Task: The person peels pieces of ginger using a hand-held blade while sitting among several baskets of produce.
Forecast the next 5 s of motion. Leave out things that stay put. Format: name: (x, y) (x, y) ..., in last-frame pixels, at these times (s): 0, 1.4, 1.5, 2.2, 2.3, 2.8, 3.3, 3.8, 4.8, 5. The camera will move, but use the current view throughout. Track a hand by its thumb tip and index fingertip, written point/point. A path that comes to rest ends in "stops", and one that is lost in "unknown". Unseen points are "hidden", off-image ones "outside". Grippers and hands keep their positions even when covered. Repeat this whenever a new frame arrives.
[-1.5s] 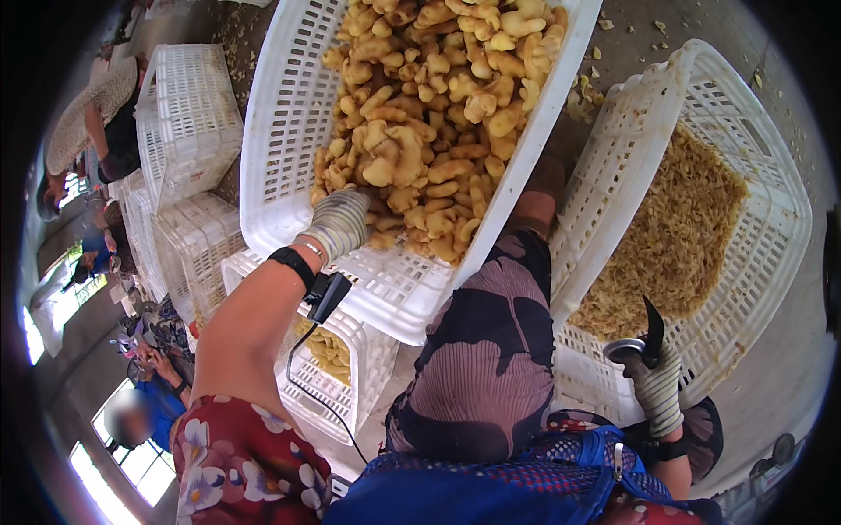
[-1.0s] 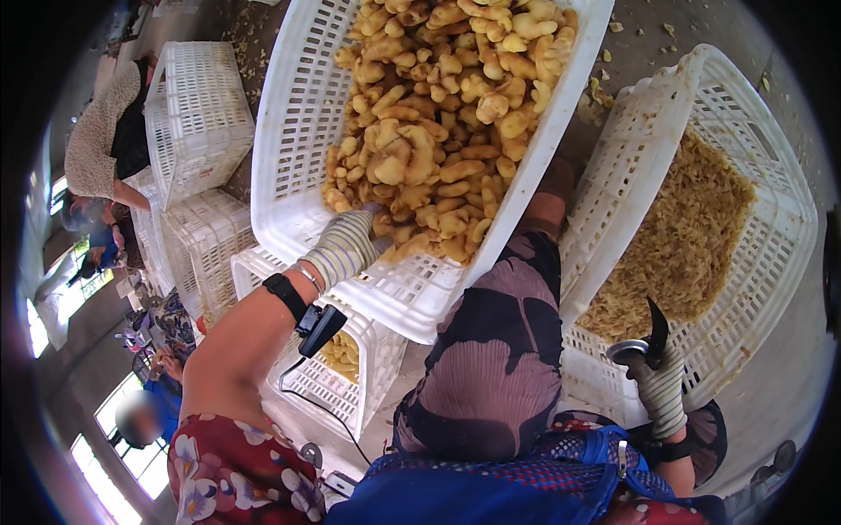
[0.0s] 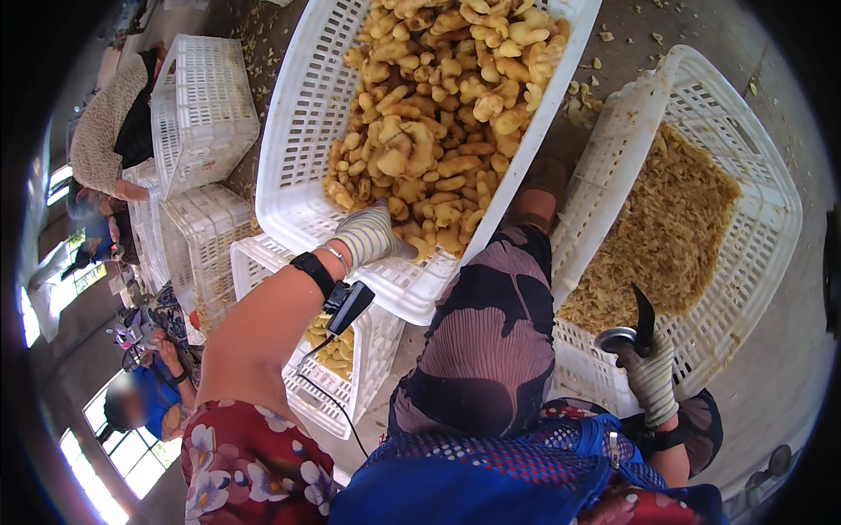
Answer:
curved-blade knife: (644, 324) (644, 324) (644, 325) (693, 354) (708, 381) (699, 495) (681, 514) (692, 508) (556, 497) (547, 501)
round metal scraper: (615, 339) (615, 335) (616, 337) (646, 355) (657, 379) (667, 483) (634, 501) (640, 495) (546, 497) (543, 501)
large branched ginger root: hidden hidden hidden (376, 215) (407, 249) (564, 446) (565, 467) (556, 452) (539, 447) (526, 462)
left hand: (416, 254)/(389, 205) (414, 225)/(390, 207) (414, 225)/(391, 208) (338, 272)/(367, 203) (352, 321)/(397, 229) (551, 458)/(590, 397) (559, 478)/(592, 436) (536, 493)/(573, 448) (554, 465)/(567, 428) (544, 491)/(565, 455)
right hand: (628, 357)/(632, 310) (626, 348)/(628, 339) (626, 349)/(627, 340) (652, 375)/(642, 364) (660, 405)/(646, 381) (670, 505)/(657, 457) (636, 511)/(645, 495) (637, 508)/(649, 489) (562, 497)/(557, 500) (557, 500)/(553, 503)

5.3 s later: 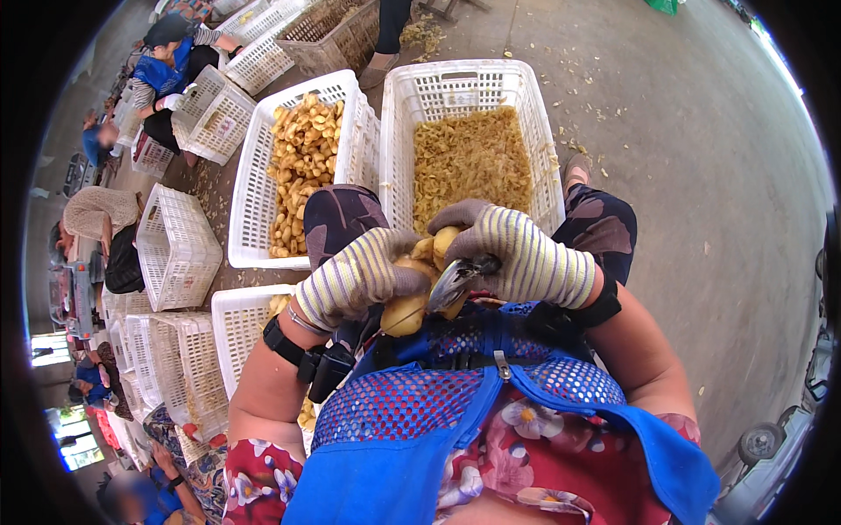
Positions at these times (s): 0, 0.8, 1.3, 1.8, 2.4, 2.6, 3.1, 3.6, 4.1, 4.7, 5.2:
curved-blade knife: (453, 278) (651, 159) (641, 192) (583, 169) (551, 152) (541, 152) (565, 135) (462, 177) (528, 128) (480, 149) (473, 160)
round metal scraper: (449, 285) (612, 152) (605, 186) (547, 169) (495, 162) (481, 173) (499, 161) (442, 220) (471, 176) (436, 199) (443, 217)
large branched ginger root: (415, 281) (397, 286) (467, 231) (480, 252) stops
small ginger knob: hidden (595, 185) (584, 210) (521, 195) (463, 188) (457, 197) (423, 201) (416, 207) (414, 210) (422, 231) (413, 225)
left hand: (440, 285)/(452, 262) (398, 288)/(409, 267) (466, 237)/(464, 221) (501, 244)/(494, 186) (475, 218)/(479, 191) (467, 226)/(475, 195) (428, 227)/(447, 197) (416, 234)/(446, 207) (398, 222)/(437, 211) (451, 269)/(436, 190) (446, 272)/(442, 210)
right hand: (470, 292)/(451, 270) (617, 159)/(605, 160) (617, 187)/(600, 185) (562, 172)/(533, 171) (508, 177)/(490, 181) (494, 181)/(481, 185) (508, 168)/(507, 163) (453, 226)/(458, 208) (486, 173)/(489, 177) (443, 206)/(453, 205) (450, 221)/(459, 204)

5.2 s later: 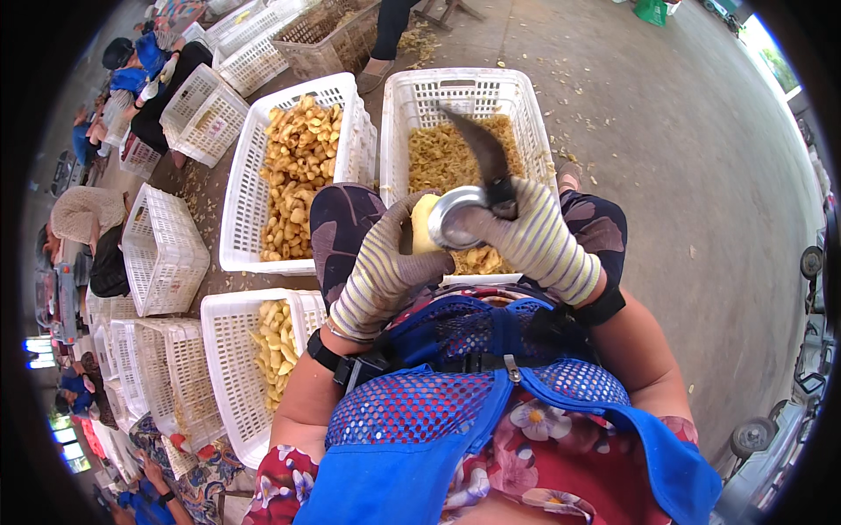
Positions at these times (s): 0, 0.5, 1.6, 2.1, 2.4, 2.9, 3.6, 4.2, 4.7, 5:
curved-blade knife: (489, 163) (471, 163) (448, 190) (428, 213) (441, 191) (426, 206) (496, 166) (525, 151) (438, 213) (535, 130)
round metal scraper: (459, 218) (459, 215) (439, 230) (427, 247) (447, 190) (430, 246) (455, 211) (480, 198) (440, 244) (505, 172)
small ginger knob: (424, 226) (421, 241) (409, 243) (404, 241) (409, 236) (408, 259) (430, 234) (420, 230) (416, 249) (412, 247)
left hand: (460, 273)/(452, 212) (454, 281)/(434, 219) (425, 285)/(435, 224) (426, 282)/(432, 229) (436, 281)/(438, 234) (438, 280)/(437, 227) (459, 257)/(436, 195) (446, 254)/(453, 210) (456, 288)/(457, 240) (453, 289)/(453, 234)
right hand: (467, 222)/(473, 206) (476, 205)/(481, 189) (461, 216)/(468, 197) (440, 252)/(456, 244) (471, 188)/(486, 179) (449, 229)/(458, 214) (468, 225)/(464, 223) (491, 207)/(489, 205) (453, 240)/(469, 220) (512, 176)/(518, 167)

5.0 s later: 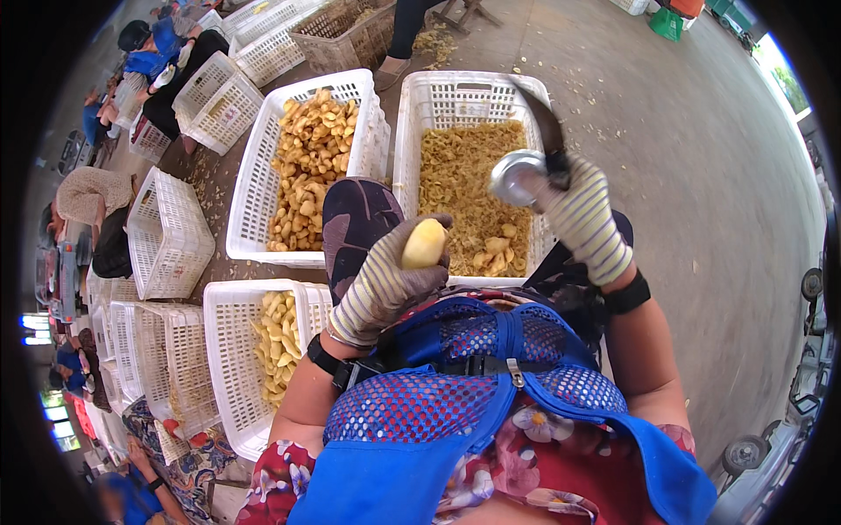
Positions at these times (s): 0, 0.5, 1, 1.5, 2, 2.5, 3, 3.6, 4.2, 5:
curved-blade knife: (549, 138) (537, 141) (431, 268) (545, 123) (475, 178) (473, 199) (529, 149) (485, 169) (463, 170) (417, 227)
round metal scraper: (518, 177) (510, 184) (439, 260) (516, 155) (447, 226) (454, 237) (512, 178) (468, 211) (458, 220) (421, 242)
small ginger knob: (423, 245) (416, 244) (418, 234) (425, 250) (434, 261) (419, 250) (429, 249) (421, 248) (417, 251) (406, 235)
left hand: (461, 288)/(463, 235) (443, 275)/(450, 242) (422, 228)/(444, 234) (404, 217)/(446, 240) (427, 222)/(456, 236) (442, 252)/(443, 247) (431, 224)/(445, 244) (437, 243)/(431, 232) (403, 230)/(430, 222) (420, 236)/(424, 227)
right hand: (524, 181)/(530, 173) (514, 188)/(521, 176) (463, 274)/(462, 249) (521, 162)/(527, 153) (455, 236)/(462, 232) (464, 244)/(473, 235) (512, 188)/(517, 180) (481, 210)/(488, 196) (471, 223)/(477, 202) (440, 248)/(452, 230)

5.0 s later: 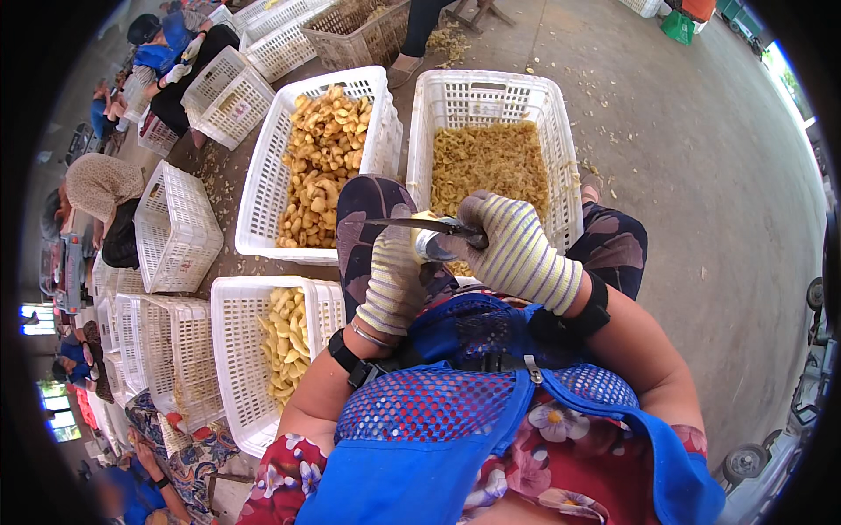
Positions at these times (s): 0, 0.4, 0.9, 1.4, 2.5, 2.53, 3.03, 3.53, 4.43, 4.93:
curved-blade knife: (434, 226) (455, 213) (495, 177) (501, 158) (465, 200) (447, 200) (437, 208) (511, 152) (438, 238) (547, 151)
round metal scraper: (438, 241) (442, 234) (459, 224) (464, 209) (458, 222) (448, 226) (447, 233) (494, 194) (448, 239) (518, 169)
left hand: (436, 235)/(440, 226) (429, 228)/(440, 230) (425, 222)/(452, 230) (431, 229)/(441, 229) (425, 220)/(440, 228) (427, 219)/(442, 228) (417, 204)/(445, 219) (418, 217)/(440, 222) (431, 242)/(445, 253) (446, 236)/(464, 254)
right hand: (456, 248)/(469, 230) (470, 230)/(481, 220) (470, 237)/(472, 233) (472, 218)/(476, 213) (472, 228)/(486, 217) (463, 234)/(480, 222) (462, 240)/(478, 226) (513, 194)/(516, 185) (462, 256)/(478, 240) (521, 176)/(527, 169)

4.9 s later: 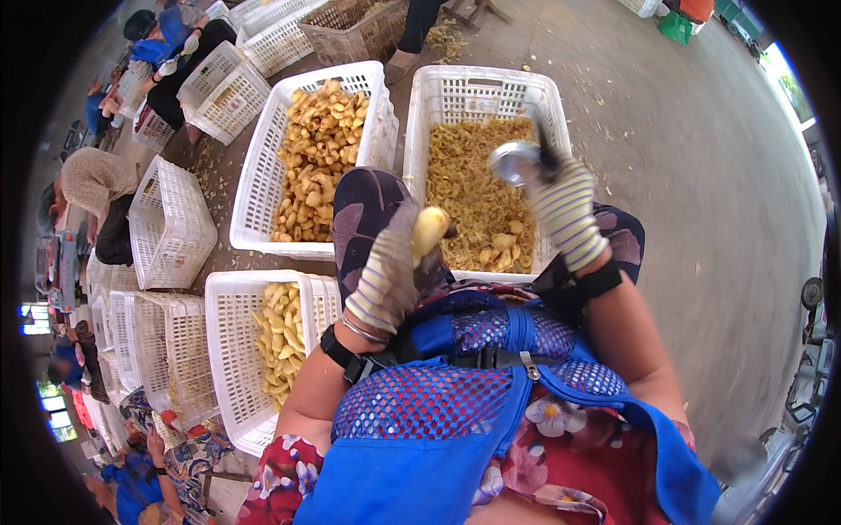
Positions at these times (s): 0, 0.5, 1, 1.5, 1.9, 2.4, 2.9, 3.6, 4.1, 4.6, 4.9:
curved-blade knife: (543, 144) (487, 171) (520, 158) (549, 139) (465, 187) (549, 144) (532, 142) (501, 161) (455, 224) (507, 169) (510, 173)
round metal scraper: (514, 163) (457, 214) (482, 201) (523, 172) (451, 223) (520, 184) (512, 179) (473, 200) (442, 230) (466, 209) (467, 211)
small ginger knob: (428, 231) (437, 247) (435, 235) (431, 239) (422, 234) (425, 232) (427, 234) (407, 232) (419, 239) (440, 249) (443, 247)
left hand: (442, 229)/(460, 247) (434, 213)/(459, 227) (424, 212)/(450, 235) (415, 205)/(453, 232) (419, 214)/(440, 236) (416, 212)/(446, 229) (420, 218)/(446, 231) (395, 205)/(436, 222) (412, 202)/(443, 227) (436, 214)/(457, 235) (485, 273)/(475, 242)
right hand: (516, 170)/(523, 162) (464, 222)/(470, 221) (492, 206)/(497, 204) (528, 175)/(534, 168) (462, 228)/(472, 214) (533, 186)/(537, 185) (512, 187)/(517, 180) (486, 203)/(491, 196) (468, 239)/(471, 223) (474, 218)/(475, 223) (480, 216)/(476, 223)

